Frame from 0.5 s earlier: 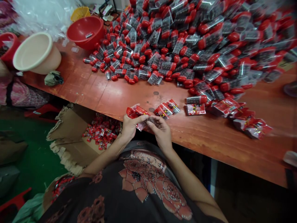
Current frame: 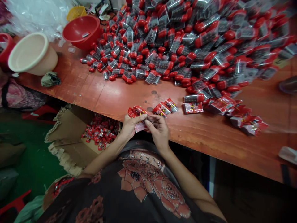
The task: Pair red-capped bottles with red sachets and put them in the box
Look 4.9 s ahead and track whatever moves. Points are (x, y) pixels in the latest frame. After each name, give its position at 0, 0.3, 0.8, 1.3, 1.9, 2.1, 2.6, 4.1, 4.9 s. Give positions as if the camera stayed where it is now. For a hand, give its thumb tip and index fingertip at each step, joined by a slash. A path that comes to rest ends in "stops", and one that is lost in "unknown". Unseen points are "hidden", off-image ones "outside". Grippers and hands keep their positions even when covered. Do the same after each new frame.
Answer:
bunch of red sachets: (133, 113) (133, 113) (135, 115) (140, 119) (143, 115) (142, 114) (129, 106) (127, 107) (122, 104)
red-capped bottle: (147, 118) (146, 117) (147, 115) (151, 117) (160, 114) (160, 113) hidden hidden hidden
red sachet: (140, 111) (140, 112) (143, 110) (148, 112) (159, 111) (158, 111) hidden hidden hidden
red-capped bottle: (151, 76) (151, 76) (151, 76) (151, 76) (151, 76) (151, 76) (151, 76) (144, 107) (141, 111)
left hand: (146, 115)/(142, 114) (145, 115)/(141, 113) (147, 117)/(145, 114) (149, 120)/(148, 115) (148, 114)/(148, 109) (149, 114)/(147, 111) (136, 105)/(134, 103) (131, 102)/(129, 101) (133, 101)/(129, 102)
right hand: (147, 122)/(148, 116) (148, 122)/(148, 115) (148, 121)/(150, 115) (152, 122)/(155, 118) (167, 114)/(171, 109) (169, 113)/(174, 108) (141, 104)/(136, 97) (144, 110)/(142, 102) (144, 115)/(143, 107)

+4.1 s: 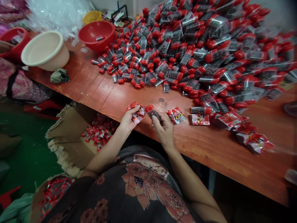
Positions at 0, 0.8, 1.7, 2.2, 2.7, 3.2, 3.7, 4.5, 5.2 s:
bunch of red sachets: (135, 111) (132, 108) (135, 111) (136, 113) (139, 117) (134, 115) (134, 115) (139, 118) (136, 112)
red-capped bottle: (154, 113) (151, 117) (151, 120) (152, 117) (154, 120) (153, 121) (153, 122) stops
red sachet: hidden hidden (143, 109) (147, 106) (149, 109) (147, 112) (146, 110) (148, 111) (144, 112)
left hand: (140, 107)/(138, 106) (144, 107)/(140, 107) (150, 116)/(146, 113) (150, 116)/(146, 111) (153, 119)/(150, 116) (148, 115)/(144, 113) (148, 117)/(143, 114) (152, 119)/(148, 117) (149, 118)/(147, 115)
right hand: (154, 117)/(152, 109) (154, 122)/(153, 114) (153, 124)/(153, 115) (156, 123)/(157, 116) (157, 124)/(159, 115) (157, 127)/(159, 116) (156, 124)/(156, 116) (155, 125)/(157, 116) (158, 124)/(150, 119)

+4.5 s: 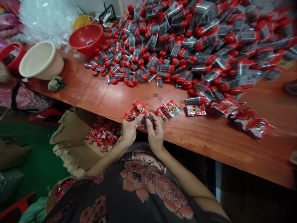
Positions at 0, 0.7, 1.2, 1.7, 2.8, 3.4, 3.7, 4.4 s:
bunch of red sachets: (131, 115) (127, 110) (128, 114) (128, 114) (124, 118) (121, 114) (122, 113) (124, 116)
red-capped bottle: (146, 117) (145, 119) (146, 120) (146, 121) (146, 121) (141, 122) (141, 122) (144, 121)
red sachet: (140, 107) (135, 109) (137, 115) (136, 114) (136, 111) (134, 115) (134, 117) (135, 111)
left hand: (143, 115)/(141, 113) (140, 115)/(139, 112) (139, 113)/(140, 115) (137, 112)/(139, 115) (136, 117)/(136, 121) (132, 115)/(131, 118) (132, 115)/(131, 119) (139, 121)/(135, 124)
right hand: (148, 121)/(149, 112) (149, 120)/(143, 115) (147, 124)/(147, 115) (145, 126)/(145, 117) (144, 129)/(143, 123) (143, 127)/(143, 118) (143, 127)/(143, 118) (144, 127)/(146, 116)

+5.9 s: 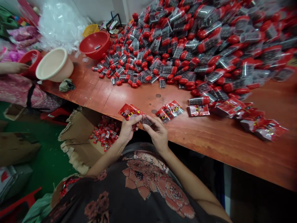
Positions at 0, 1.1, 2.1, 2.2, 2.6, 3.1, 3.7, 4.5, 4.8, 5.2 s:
bunch of red sachets: (126, 111) (126, 109) (140, 109) (141, 109) (141, 113) (135, 108) (128, 108) (131, 111) (131, 112) (133, 112)
red-capped bottle: (145, 120) (148, 119) (158, 118) (161, 118) (160, 118) hidden hidden hidden hidden hidden
red sachet: (135, 112) (143, 111) (153, 112) (158, 114) (157, 115) hidden hidden hidden hidden hidden
red-capped bottle: (162, 82) (162, 82) (162, 82) (162, 82) (162, 82) (162, 82) (154, 94) (151, 111) (150, 114) (150, 114)
left hand: (142, 117)/(140, 118) (140, 113)/(136, 117) (153, 114)/(151, 116) (153, 113)/(151, 112) (144, 107)/(146, 109) (141, 106)/(142, 106) (133, 105)/(131, 104) (136, 107)/(134, 106) (136, 107)/(135, 107) (139, 108)/(137, 107)
right hand: (144, 125)/(146, 116) (148, 124)/(151, 117) (155, 122)/(160, 114) (160, 121)/(164, 114) (170, 116)/(175, 111) (146, 106)/(143, 100) (156, 96)/(155, 92) (149, 118)/(150, 107) (149, 121)/(149, 109) (150, 120)/(150, 108)

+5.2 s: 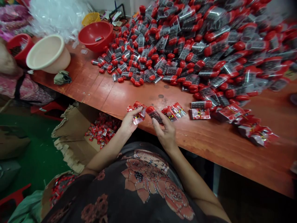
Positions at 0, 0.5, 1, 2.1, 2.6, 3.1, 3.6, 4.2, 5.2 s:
red sachet: hidden hidden (141, 107) (142, 108) (146, 106) (147, 107) (147, 106) (149, 106) (147, 108)
left hand: (143, 108)/(141, 107) (143, 107)/(141, 107) (149, 112)/(142, 105) (151, 116)/(145, 108) (152, 116)/(147, 109) (151, 117)/(147, 110) (150, 115)/(148, 114) (149, 115)/(148, 112) (144, 110)/(142, 114)
right hand: (155, 122)/(155, 109) (154, 122)/(153, 112) (154, 124)/(152, 114) (152, 124)/(150, 114) (153, 123)/(155, 117) (153, 122)/(156, 117) (154, 122)/(156, 113) stops

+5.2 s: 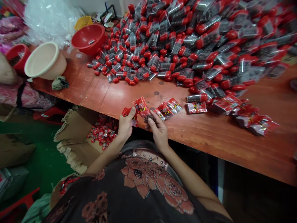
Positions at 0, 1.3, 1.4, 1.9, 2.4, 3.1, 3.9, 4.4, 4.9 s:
bunch of red sachets: (129, 113) (133, 121) (133, 121) (133, 120) (130, 117) (129, 118) (128, 116) stops
red-capped bottle: (147, 115) (145, 119) (145, 118) (148, 117) (145, 118) (145, 121) (146, 122) (145, 122) (143, 122)
red sachet: (141, 106) (137, 109) (138, 109) (139, 108) (135, 112) (135, 113) (136, 112) (135, 113) (132, 115)
left hand: (137, 109)/(136, 113) (145, 120)/(140, 116) (145, 120)/(140, 117) (142, 118)/(139, 115) (140, 114)/(139, 116) (144, 119)/(140, 119) (138, 117)/(139, 114) stops
right hand: (150, 120)/(150, 111) (147, 125)/(146, 113) (148, 124)/(147, 114) (148, 122)/(150, 112) (146, 125)/(148, 114) (146, 125)/(146, 116) (145, 127)/(144, 118) (144, 129)/(145, 120) (143, 128)/(147, 113)

